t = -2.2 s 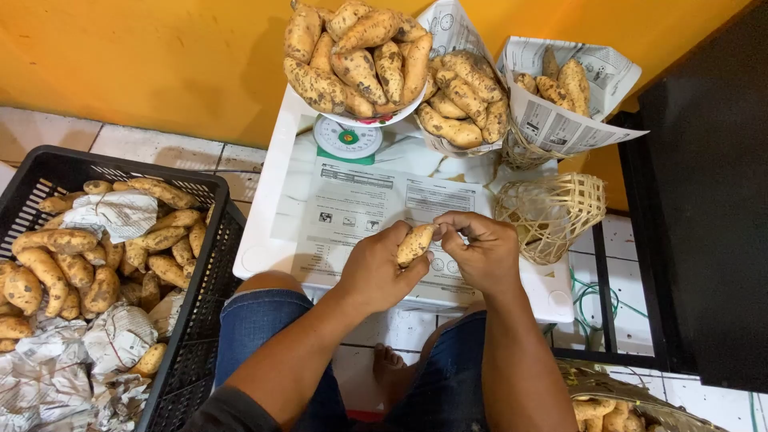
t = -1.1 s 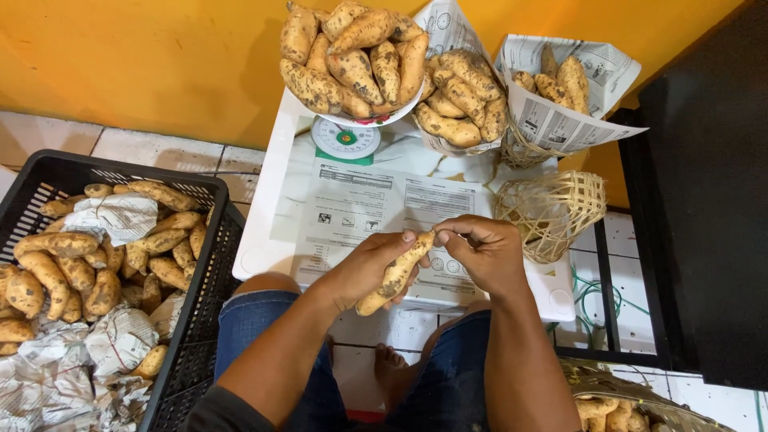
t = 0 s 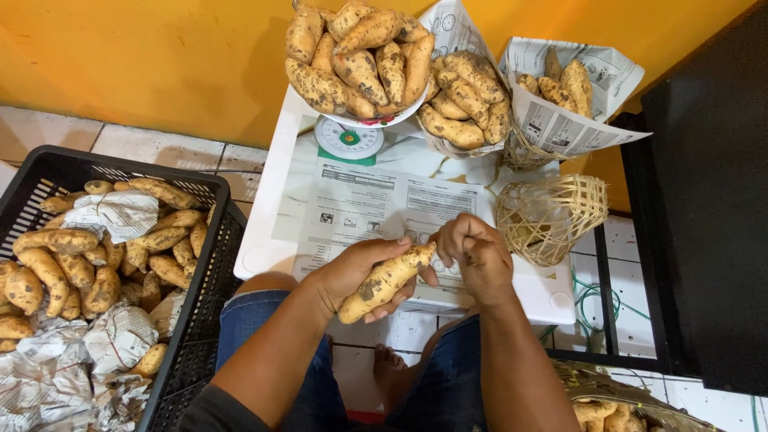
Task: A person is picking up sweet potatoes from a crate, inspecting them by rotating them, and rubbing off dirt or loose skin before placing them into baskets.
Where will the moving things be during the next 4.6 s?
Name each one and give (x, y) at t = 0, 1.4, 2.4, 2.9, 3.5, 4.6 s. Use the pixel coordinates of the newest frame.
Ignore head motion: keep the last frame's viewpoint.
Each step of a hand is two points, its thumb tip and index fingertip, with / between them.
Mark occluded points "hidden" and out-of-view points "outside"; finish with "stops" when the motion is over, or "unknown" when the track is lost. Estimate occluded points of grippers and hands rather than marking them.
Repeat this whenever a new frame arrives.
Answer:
elongated dirt-speckled sweet potato: (384, 282) (402, 243) (432, 231) (437, 264) (442, 269) (450, 243)
left hand: (409, 239)/(431, 278) (398, 211)/(417, 233) (418, 221)/(429, 250) (452, 267)/(429, 301) (452, 305)/(442, 303) (444, 253)/(444, 267)
right hand: (462, 240)/(458, 252) (413, 239)/(406, 208) (446, 211)/(452, 192) (484, 203)/(467, 236) (467, 207)/(464, 242) (486, 190)/(466, 208)

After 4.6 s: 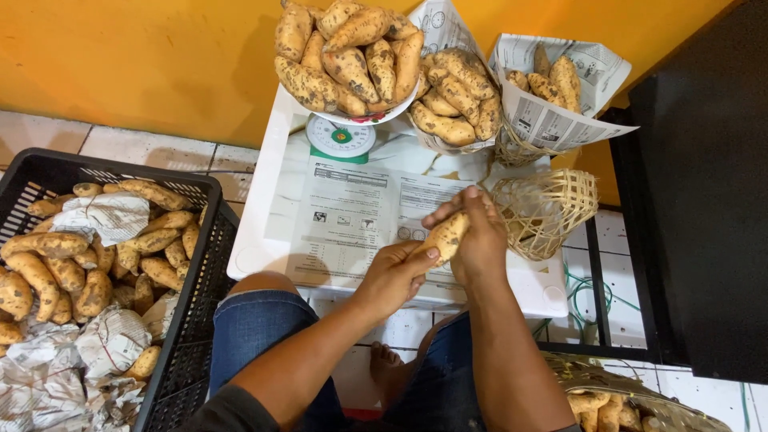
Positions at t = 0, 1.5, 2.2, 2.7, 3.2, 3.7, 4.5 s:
elongated dirt-speckled sweet potato: (443, 240) (426, 224) (417, 230) (421, 233) (424, 232) (417, 197) (400, 219)
left hand: (437, 250)/(438, 264) (409, 226)/(416, 231) (399, 216)/(405, 242) (406, 228)/(414, 245) (404, 223)/(417, 241) (381, 184)/(383, 182) (389, 188)/(387, 166)
right hand: (477, 187)/(457, 205) (447, 204)/(450, 190) (442, 208)/(445, 189) (450, 205)/(450, 189) (451, 209)/(449, 186) (437, 209)/(448, 185) (387, 238)/(391, 234)

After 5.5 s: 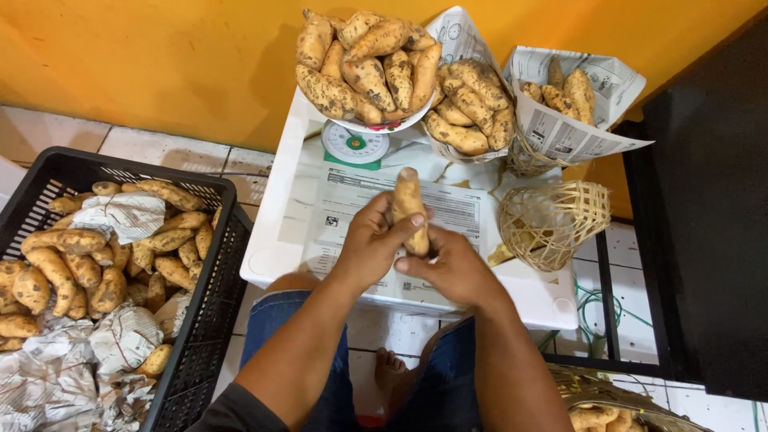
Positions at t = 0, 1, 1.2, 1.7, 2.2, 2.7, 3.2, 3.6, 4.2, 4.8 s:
elongated dirt-speckled sweet potato: (410, 214) (423, 233) (429, 231) (419, 239) (430, 241) (438, 228) (431, 204) (389, 224) stops
left hand: (421, 218)/(419, 202) (403, 216)/(415, 239) (406, 215)/(416, 240) (407, 214)/(427, 242) (426, 217)/(441, 233) (427, 237)/(440, 216) (397, 203)/(401, 192) (348, 189)/(375, 195) (368, 184)/(375, 175) (375, 191)/(371, 216)
right hand: (398, 263)/(405, 253) (450, 219)/(440, 203) (463, 215)/(441, 203) (479, 200)/(453, 203) (451, 219)/(440, 199) (462, 213)/(459, 196) (466, 206)/(473, 192) (405, 255)/(404, 228) (398, 252)/(400, 238) (399, 252)/(399, 248)

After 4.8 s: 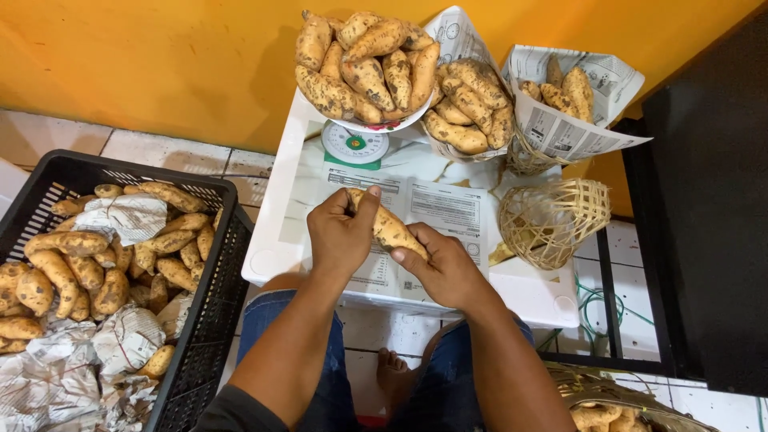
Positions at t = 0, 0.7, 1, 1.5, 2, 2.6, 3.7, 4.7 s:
elongated dirt-speckled sweet potato: (386, 226) (395, 224) (383, 227) (420, 218) (407, 216) (422, 229) (425, 227) (434, 229)
left hand: (373, 190)/(370, 215) (383, 196)/(383, 201) (352, 186)/(369, 214) (345, 187)/(327, 157) (428, 233)/(421, 197) (432, 251)/(436, 211) (418, 244)/(423, 208) (419, 245)/(431, 207)
right hand: (398, 251)/(398, 246) (420, 232)/(402, 248) (403, 243)/(398, 242) (454, 212)/(420, 232) (444, 212)/(414, 248) (444, 221)/(457, 182) (457, 208)/(451, 190) (477, 197)/(468, 194)

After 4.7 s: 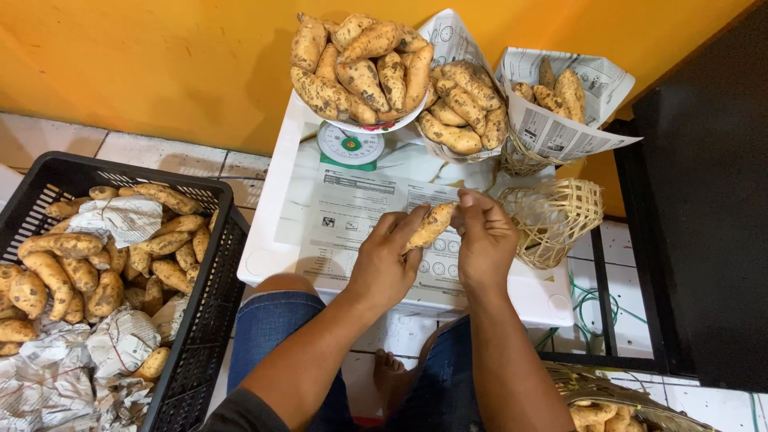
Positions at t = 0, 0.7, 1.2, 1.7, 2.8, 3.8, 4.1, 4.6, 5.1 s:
elongated dirt-speckled sweet potato: (428, 228) (430, 228) (420, 226) (428, 248) (417, 227) (417, 234) (422, 238) (445, 247) (443, 245)
left hand: (414, 244)/(425, 206) (413, 242)/(425, 208) (423, 242)/(421, 202) (432, 276)/(431, 272) (421, 255)/(419, 239) (397, 219)/(418, 250) (405, 217)/(439, 227) (443, 250)/(438, 270) (443, 261)/(439, 237)
right hand: (471, 196)/(462, 193) (468, 200)/(456, 205) (437, 218)/(443, 182) (456, 209)/(441, 219) (441, 226)/(438, 195) (427, 222)/(422, 198) (434, 222)/(434, 198) (455, 215)/(463, 207) (469, 200)/(470, 196)

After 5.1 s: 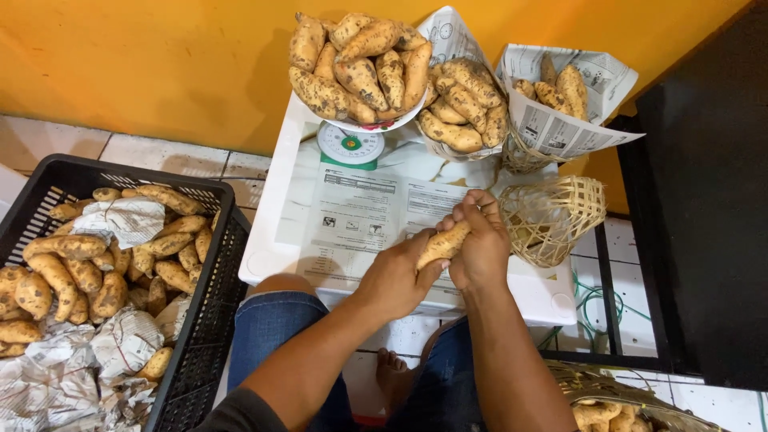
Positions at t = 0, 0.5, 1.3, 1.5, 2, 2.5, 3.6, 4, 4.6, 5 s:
elongated dirt-speckled sweet potato: (443, 245) (460, 270) (452, 264) (420, 217) (298, 15) (313, 33) (319, 58) stops
left hand: (443, 261)/(439, 236) (450, 271)/(448, 304) (451, 280)/(452, 258) (421, 237)/(419, 214) (308, 23)/(290, 49) (329, 28)/(297, 17) (253, 86)/(254, 66) (345, 223)/(347, 204) (290, 208)/(291, 200) (192, 268)/(176, 267)
right hand: (469, 199)/(470, 195) (521, 203)/(493, 194) (485, 192)/(463, 206) (502, 188)/(478, 190) (413, 233)/(410, 225) (410, 248)/(409, 234) (417, 249)/(411, 233) (410, 257)/(405, 239) (407, 263)/(406, 242) (406, 264)/(404, 243)

